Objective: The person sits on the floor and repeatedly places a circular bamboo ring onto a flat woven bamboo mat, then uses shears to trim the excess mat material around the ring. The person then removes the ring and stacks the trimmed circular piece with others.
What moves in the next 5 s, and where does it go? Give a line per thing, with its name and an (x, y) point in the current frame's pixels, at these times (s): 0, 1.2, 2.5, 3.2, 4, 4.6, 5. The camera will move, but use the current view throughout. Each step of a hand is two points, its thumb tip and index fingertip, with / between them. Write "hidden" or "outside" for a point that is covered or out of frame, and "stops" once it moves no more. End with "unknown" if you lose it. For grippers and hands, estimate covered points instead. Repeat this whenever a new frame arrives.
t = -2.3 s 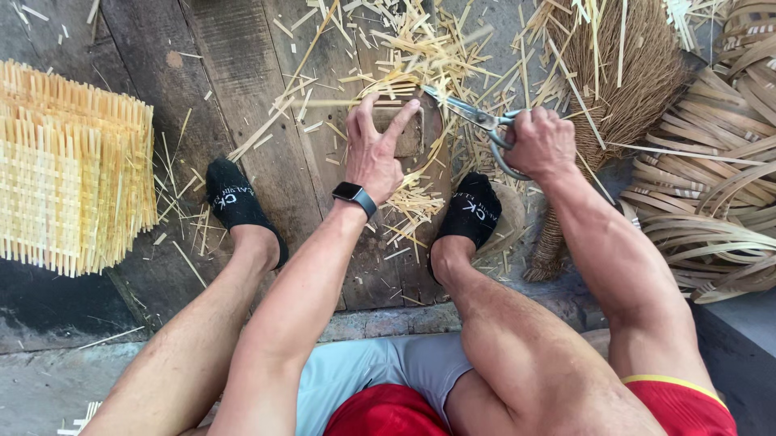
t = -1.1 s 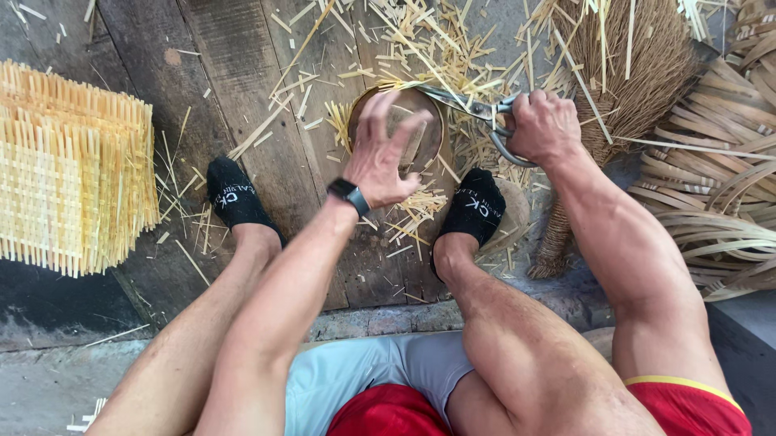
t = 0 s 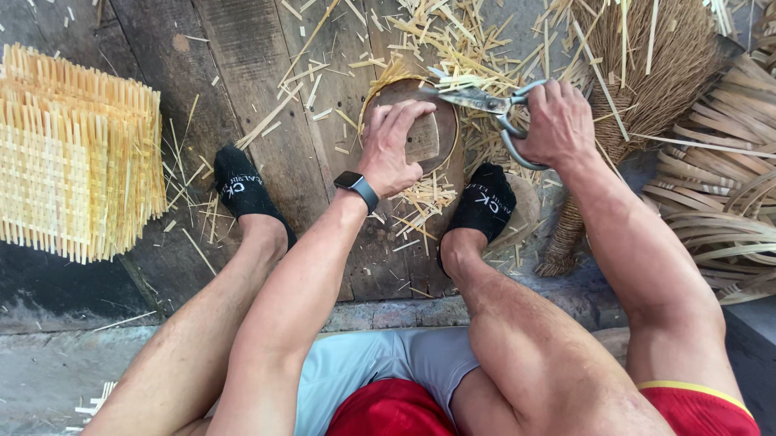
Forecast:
metal shears: (500, 107) (488, 106) (536, 84) stops
round wooden mold with handle: (412, 128) (407, 131) (423, 147) (419, 136) (437, 131) (441, 123) (461, 158)
round woven bamboo tray: (409, 126) (406, 128) (426, 140) (421, 139) (424, 111) (427, 102) (358, 101)
left hand: (411, 162)/(429, 108) (391, 168)/(424, 134) (421, 96)/(414, 87) (379, 131)/(374, 130) (400, 144)/(392, 120) (434, 118)/(423, 81) (319, 50)/(331, 77)
right hand: (509, 130)/(541, 104) (515, 112)/(530, 107) (456, 131)/(461, 129) (466, 138)/(462, 141) (440, 165)/(474, 100) (413, 138)/(456, 104) (482, 176)/(485, 124)

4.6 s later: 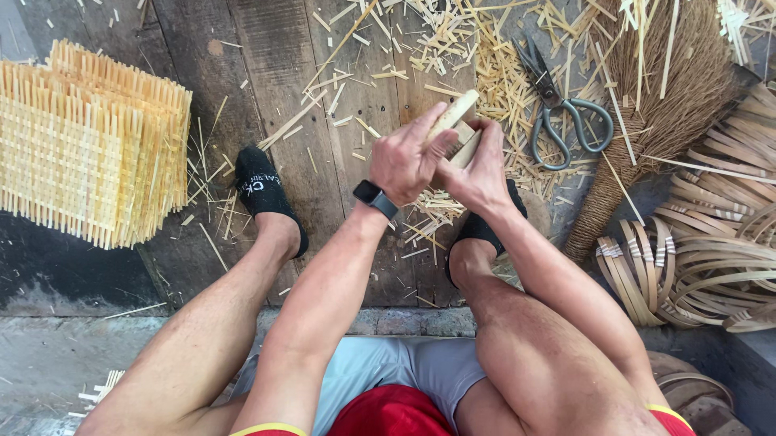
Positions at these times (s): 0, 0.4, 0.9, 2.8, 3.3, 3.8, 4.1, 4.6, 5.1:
round wooden mold with handle: (458, 142) (476, 175) (463, 186) (403, 147) (403, 147) (403, 147) hidden hidden hidden
round woven bamboo tray: (446, 121) (381, 116) (407, 67) hidden hidden hidden hidden outside hidden
woven bamboo mat: (58, 160) (58, 160) (58, 160) hidden hidden (189, 108) (388, 149) (399, 139) (407, 132)
left hand: (452, 137)/(444, 101) (348, 68)/(356, 92) (389, 134)/(403, 117) unknown
right hand: (431, 154)/(474, 124) (496, 194)/(501, 144) (481, 205)/(490, 158) (461, 187)/(453, 191) (457, 190)/(450, 194) (485, 176)/(463, 180) (456, 147)/(463, 142) (455, 145)/(475, 137) (460, 139)/(484, 130)

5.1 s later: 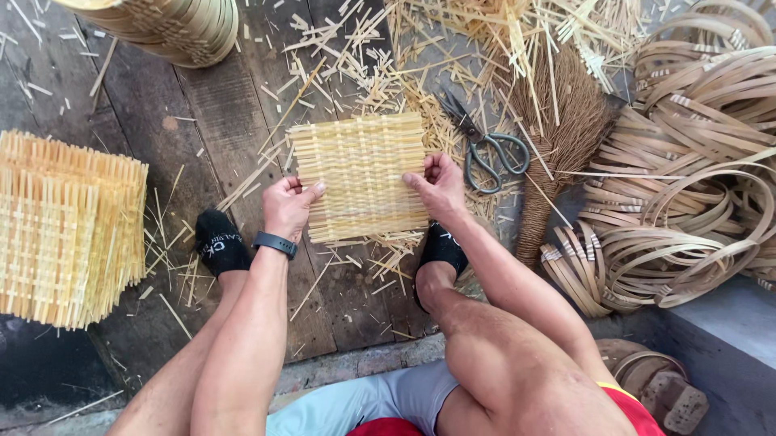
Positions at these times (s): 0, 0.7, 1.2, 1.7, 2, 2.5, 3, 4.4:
bamboo ring: hidden hidden hidden outside (592, 297) (447, 352) (362, 207) (340, 221)
left hand: (320, 187)/(313, 180) (369, 225)/(388, 171) (360, 244)/(379, 189) (423, 227)/(424, 173) (523, 271)/(533, 241) (332, 187)/(366, 270) (216, 193)/(281, 183) (241, 161)/(276, 190)
right hand: (406, 176)/(423, 166) (409, 174)/(425, 165) (577, 233)/(598, 234) (724, 323)/(732, 319) (680, 279)/(678, 248) (383, 269)/(384, 275) (506, 179)/(454, 184) (417, 269)/(393, 237)

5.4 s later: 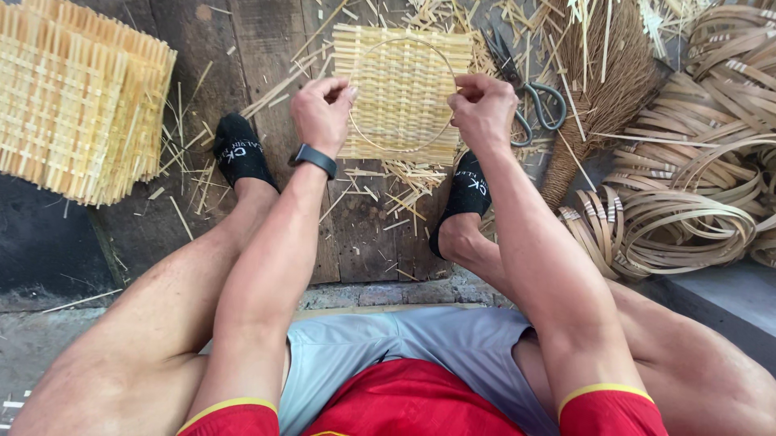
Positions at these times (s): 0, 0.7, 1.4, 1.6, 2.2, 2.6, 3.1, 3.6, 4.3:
woven bamboo mat: (401, 93) (401, 93) (401, 93) (401, 93) (414, 66) (420, 69) (406, 90) (432, 64) (422, 80)
bamboo ring: (404, 96) (398, 100) (398, 97) (399, 97) (410, 88) (411, 92) (407, 98) (428, 68) (412, 90)
left hand: (353, 88)/(346, 77) (349, 94)/(345, 89) (351, 90)/(345, 86) (351, 87)/(346, 83) (407, 41)/(407, 33) (410, 46)/(408, 38) (406, 39)/(404, 53) (419, 86)/(411, 62) (434, 117)/(405, 59)
right hand: (454, 98)/(458, 80) (447, 95)/(453, 89) (448, 95)/(453, 90) (444, 92)/(452, 86) (368, 146)/(375, 83) (376, 127)/(376, 84) (418, 39)/(423, 74) (602, 72)/(628, 90) (516, 137)/(536, 117)

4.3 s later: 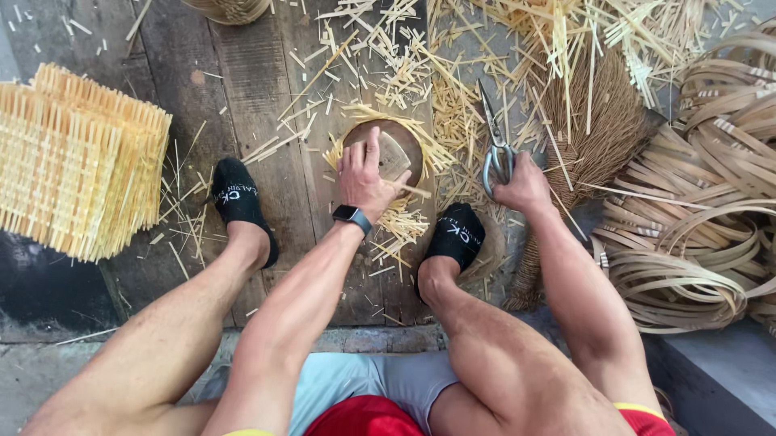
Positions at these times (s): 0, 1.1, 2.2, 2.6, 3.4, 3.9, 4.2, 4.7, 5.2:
metal shears: (497, 143) (460, 152) (477, 154) (474, 150) (472, 155) (461, 150) (478, 147) (507, 136) (511, 141)
round wooden mold with handle: (386, 154) (402, 164) (400, 162) (401, 161) (398, 165) (398, 166) (396, 163) (397, 167) (405, 181)
woven bamboo mat: (386, 150) (396, 159) (397, 158) (397, 158) (399, 164) (399, 164) (395, 162) (397, 166) (407, 177)
bamboo ring: (383, 153) (399, 162) (398, 160) (399, 160) (399, 164) (399, 164) (395, 162) (397, 166) (407, 177)
left hand: (408, 177)/(373, 126) (386, 191)/(419, 147) (418, 192)/(379, 136) (392, 197)/(402, 140) (400, 202)/(421, 172) (417, 194)/(408, 140) (401, 195)/(415, 147) (390, 151)/(370, 118) (408, 136)/(400, 131)
right hand: (500, 187)/(521, 167) (479, 171)/(500, 155) (488, 171)/(514, 152) (491, 170)/(512, 152) (484, 171)/(508, 154) (479, 167)/(500, 149) (488, 170)/(514, 151) (505, 163)/(531, 158) (435, 172)/(440, 174)

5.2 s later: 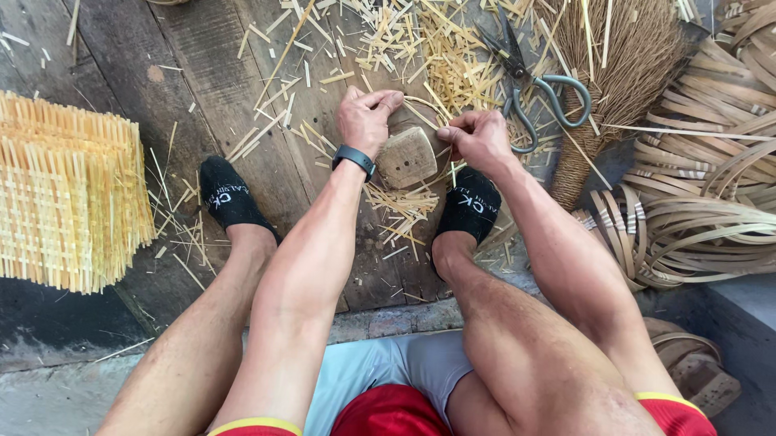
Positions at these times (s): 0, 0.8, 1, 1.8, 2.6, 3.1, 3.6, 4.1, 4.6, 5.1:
round wooden mold with handle: (407, 148) (402, 141) (401, 134) (398, 153) (431, 187) (441, 166) (442, 162) (433, 156) (374, 104) (375, 105)
woven bamboo mat: (409, 143) (403, 143) (401, 136) (393, 138) (341, 127) outside outside outside hidden hidden
bamboo ring: (409, 143) (403, 143) (401, 136) (393, 138) (341, 127) outside outside outside hidden hidden
left hand: (403, 95)/(393, 90) (364, 138)/(359, 137) (378, 164)/(383, 157) (373, 148)/(374, 128) (399, 144)/(372, 117) outside outside outside (279, 106)/(232, 65) (66, 181)/(30, 165)
right hand: (440, 132)/(445, 133) (442, 153)/(442, 152) (434, 164)/(431, 163) (389, 183)/(421, 142) (454, 196)/(443, 171) (468, 174)/(450, 162) (473, 169)/(453, 165) (466, 161)/(443, 156) (419, 123)/(417, 113) (443, 140)/(433, 147)

